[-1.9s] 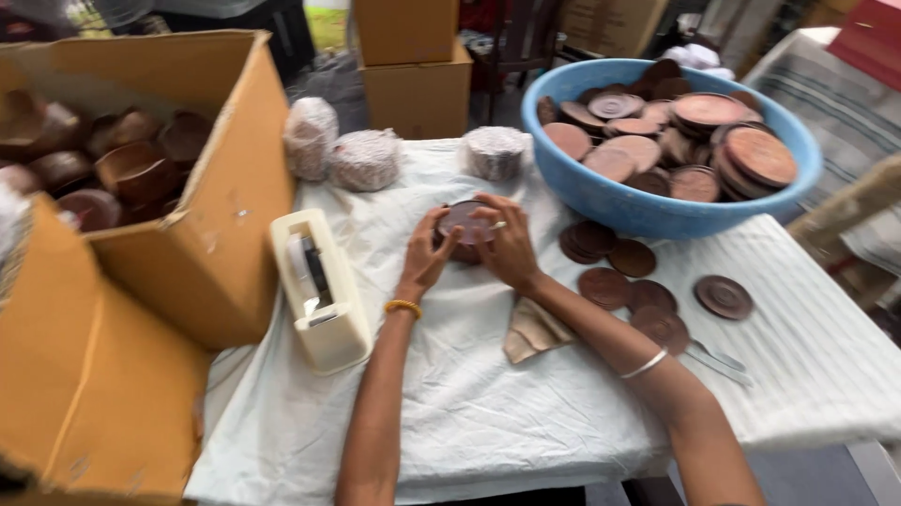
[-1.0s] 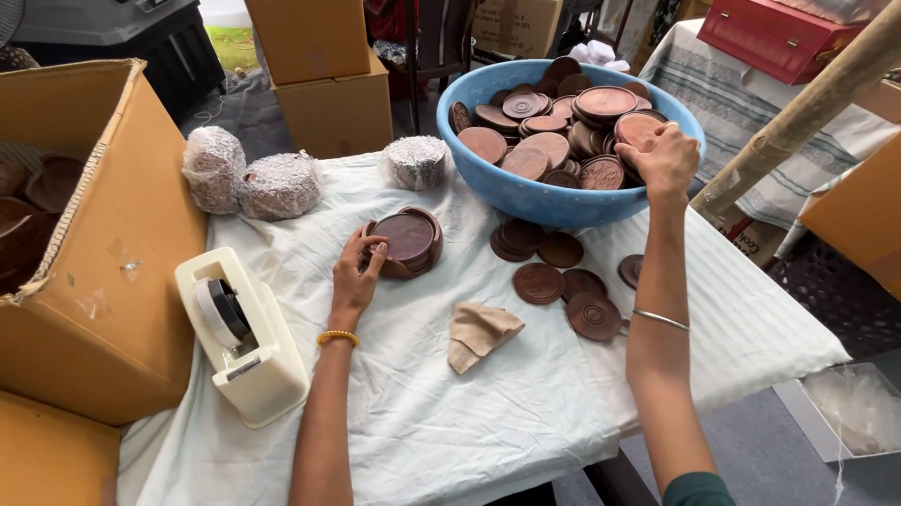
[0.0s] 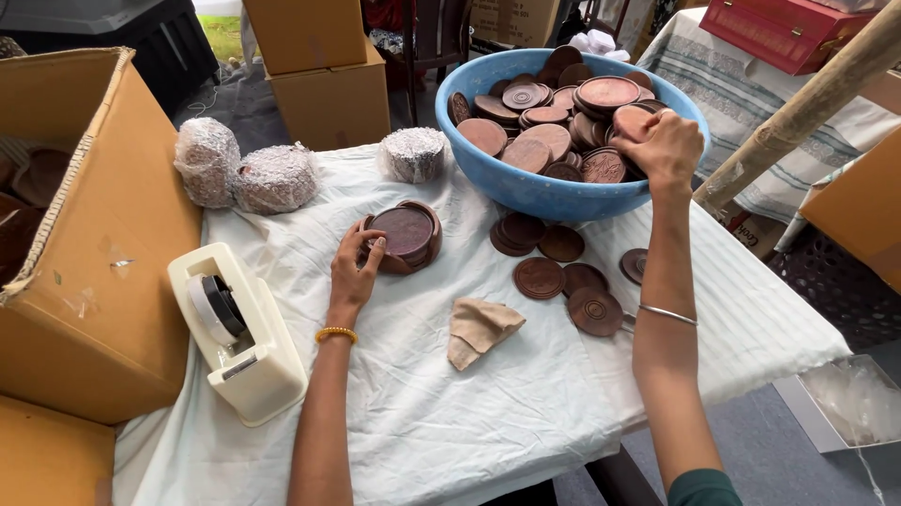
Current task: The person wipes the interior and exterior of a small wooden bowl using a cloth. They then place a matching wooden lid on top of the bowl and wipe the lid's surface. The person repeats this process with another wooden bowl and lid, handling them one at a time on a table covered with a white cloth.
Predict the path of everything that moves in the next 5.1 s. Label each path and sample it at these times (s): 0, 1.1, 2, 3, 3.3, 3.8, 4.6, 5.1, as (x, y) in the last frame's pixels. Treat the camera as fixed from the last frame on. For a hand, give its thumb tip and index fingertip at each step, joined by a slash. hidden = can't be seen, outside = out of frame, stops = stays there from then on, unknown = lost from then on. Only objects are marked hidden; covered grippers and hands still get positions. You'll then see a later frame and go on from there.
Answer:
beige wiping cloth: (481, 329) (481, 329) (481, 329) (481, 329) (481, 329) (470, 327) (389, 220) (403, 215)
reddish wooden coaster: (635, 124) (403, 220) (400, 222) (405, 221) (409, 221) (396, 224) stops
left hand: (382, 239)/(382, 234) (363, 230)/(354, 212) (414, 264)/(354, 206) (422, 270)/(372, 211) (423, 265)/(382, 216) (419, 263)/(367, 209) (410, 260)/(363, 220) (411, 264)/(363, 221)
right hand: (612, 143)/(649, 131) (432, 212)/(435, 186) (443, 277)/(422, 205) (419, 270)/(429, 205) (419, 271)/(436, 210) (457, 325)/(437, 308) (399, 265)/(388, 196) (405, 244)/(407, 201)

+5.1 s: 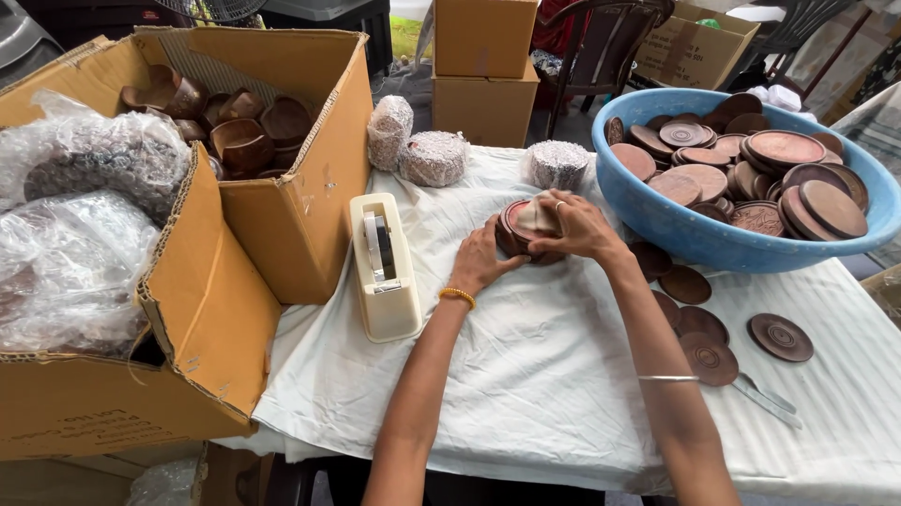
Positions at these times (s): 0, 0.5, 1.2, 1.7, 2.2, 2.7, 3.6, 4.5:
wooden bowl-shaped coaster holder: (528, 235) (526, 236) (523, 241) (523, 241) (522, 241) (520, 217) (510, 228) (520, 234)
beige wiping cloth: (536, 215) (535, 213) (522, 215) (521, 214) (521, 215) (535, 222) (581, 242) (581, 242)
reddish wooden coaster: (528, 221) (528, 221) (520, 229) (520, 228) (521, 227) (525, 230) (531, 234) (545, 238)
left hand: (527, 263)/(494, 213) (521, 261)/(494, 212) (526, 273)/(498, 205) (527, 270)/(500, 205) (523, 271)/(501, 206) (536, 242)/(490, 189) (516, 236)/(492, 186) (522, 249)/(508, 193)
right hand: (530, 242)/(540, 205) (525, 241)/(542, 198) (523, 259)/(531, 203) (527, 254)/(532, 203) (527, 259)/(537, 204) (534, 218)/(539, 199) (569, 205)/(568, 202) (528, 250)/(528, 220)

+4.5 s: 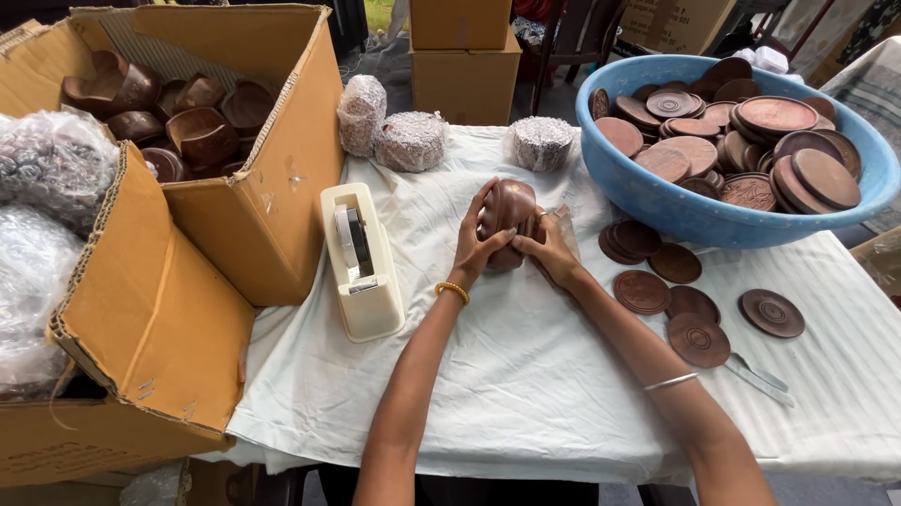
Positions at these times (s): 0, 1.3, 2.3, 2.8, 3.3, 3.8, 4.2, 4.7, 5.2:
wooden bowl-shaped coaster holder: (507, 221) (443, 207) (480, 212) (493, 214) (523, 215) (518, 216) (510, 214) (512, 207) (517, 202)
reddish wooden coaster: (532, 225) (505, 239) (501, 269) stops
left hand: (509, 236)/(493, 178) (441, 205)/(418, 180) (486, 221)/(468, 170) (484, 214)/(482, 182) (529, 236)/(514, 176) (522, 236)/(509, 178) (505, 226)/(497, 177) (509, 221)/(496, 173) (519, 220)/(500, 168)
right hand: (515, 237)/(515, 205) (488, 255)/(515, 201) (507, 234)/(548, 195) (507, 237)/(522, 194) (525, 236)/(528, 208) (518, 237)/(519, 210) (534, 237)/(519, 206) (529, 228)/(534, 191) (536, 225)/(534, 188)

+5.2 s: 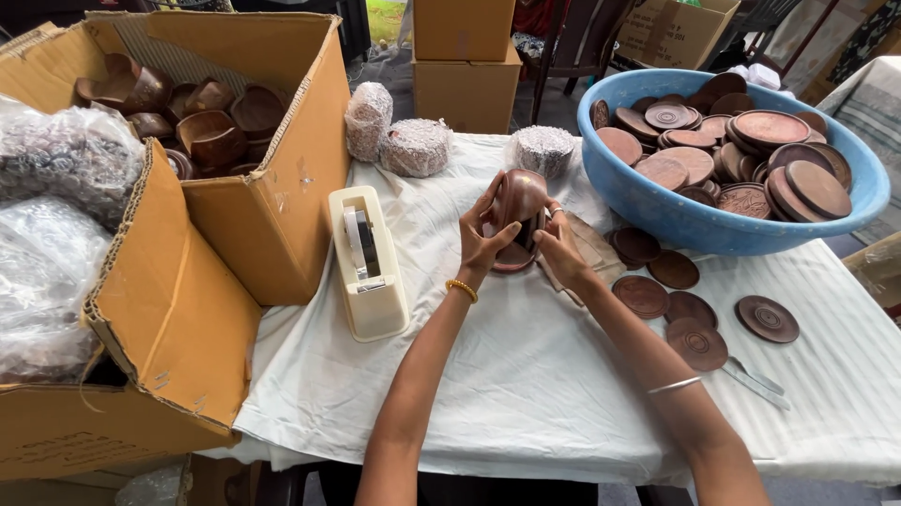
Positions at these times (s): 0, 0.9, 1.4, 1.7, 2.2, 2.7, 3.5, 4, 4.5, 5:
wooden bowl-shaped coaster holder: (518, 208) (517, 218) (511, 222) (510, 219) (484, 224) (490, 209) (479, 224) (463, 210) (497, 223) (512, 226)
pinkish-brown wooden coaster: hidden hidden hidden hidden hidden hidden (498, 242) (559, 248) stops
brown wooden coaster: hidden hidden hidden hidden hidden hidden hidden (460, 214) (489, 217) (518, 220)
left hand: (520, 225)/(502, 174) (523, 235)/(506, 177) (526, 236)/(511, 180) (525, 234)/(512, 181) (535, 242)/(530, 197) (507, 213)/(499, 175) (466, 200)/(463, 177) (439, 195)/(430, 174) (503, 237)/(479, 184) (519, 259)/(508, 185)
right hand: (537, 230)/(535, 195) (539, 218)/(538, 226) (532, 226)/(535, 207) (526, 225)/(530, 209) (505, 242)/(513, 231) (497, 239)/(509, 238) (507, 272)/(496, 235) (574, 218)/(558, 185) (500, 246)/(524, 199) (503, 253)/(528, 212)

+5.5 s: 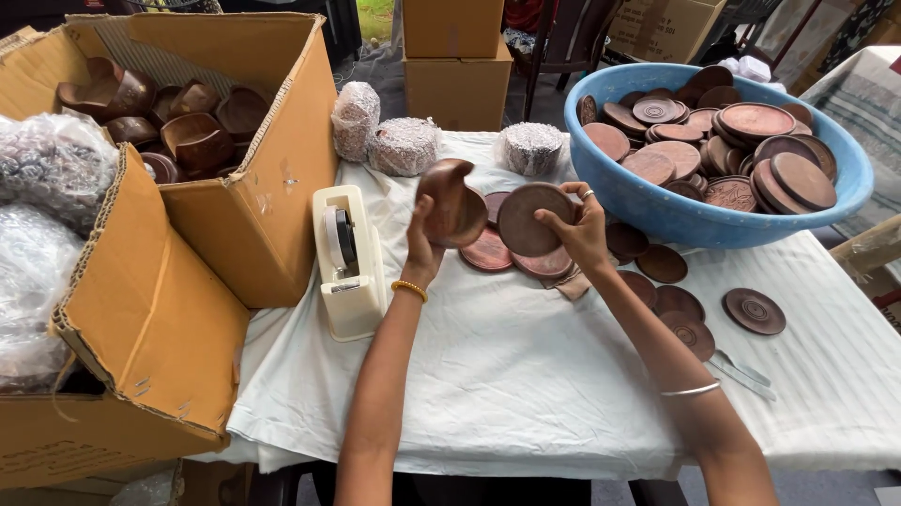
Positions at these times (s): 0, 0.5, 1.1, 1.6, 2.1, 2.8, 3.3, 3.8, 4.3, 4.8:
wooden bowl-shaped coaster holder: (450, 204) (436, 206) (450, 217) (449, 224) (458, 218) (412, 222) (449, 214) stops
beige wiping cloth: (572, 282) (572, 282) (568, 271) (612, 185) (603, 210) (551, 158) (598, 162) (655, 196) (655, 196) (694, 245)
brown wooden coaster: (536, 219) (535, 260) stops
left hand: (431, 200)/(441, 183) (418, 198)/(422, 193) (435, 210)/(411, 191) (436, 216)/(417, 195) (493, 236)/(475, 214) (471, 245)/(449, 206) (512, 294)/(515, 269) (506, 257)/(505, 221) (506, 264)/(492, 202) (515, 283)/(523, 239)
right hand: (537, 211)/(553, 191) (520, 226)/(546, 186) (560, 227)/(567, 222) (583, 198)/(581, 196) (519, 247)/(526, 226) (508, 235)/(513, 224) (536, 214)/(545, 203) (492, 259)/(490, 222) (518, 250)/(521, 214) (624, 302)/(642, 242)

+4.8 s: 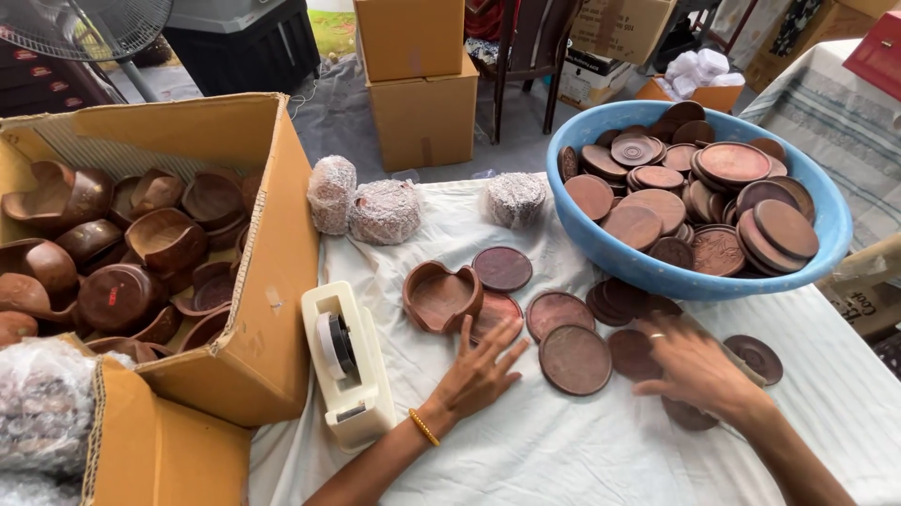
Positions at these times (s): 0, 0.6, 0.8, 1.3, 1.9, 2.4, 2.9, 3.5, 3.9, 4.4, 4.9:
beige wiping cloth: (704, 346) (715, 340) (627, 338) (585, 342) (567, 376) (543, 342) (522, 382) (542, 336) (531, 398) (547, 345) (529, 386)
brown wooden coaster: (574, 360) (576, 342) (551, 327) (545, 341) (522, 343) (532, 358) (507, 348) (516, 359) (514, 363) (505, 345) (500, 366)
left hand: (520, 376)/(524, 334) (563, 365)/(564, 334) (525, 321)/(532, 320) (523, 322)/(540, 316) (507, 322)/(507, 318) (542, 361)/(538, 337) (520, 361)/(517, 328) (531, 368)/(520, 330) (531, 372)/(526, 343) (518, 350)/(497, 318) (498, 368)/(460, 313)
right hand: (635, 393)/(644, 322) (712, 357)/(714, 331) (608, 341)/(598, 328) (553, 322)/(552, 298) (532, 367)/(521, 328) (540, 332)/(543, 321) (509, 359)/(502, 332) (537, 312)/(529, 312) (520, 354)/(511, 333) (542, 324)/(534, 311) (537, 367)/(499, 347)

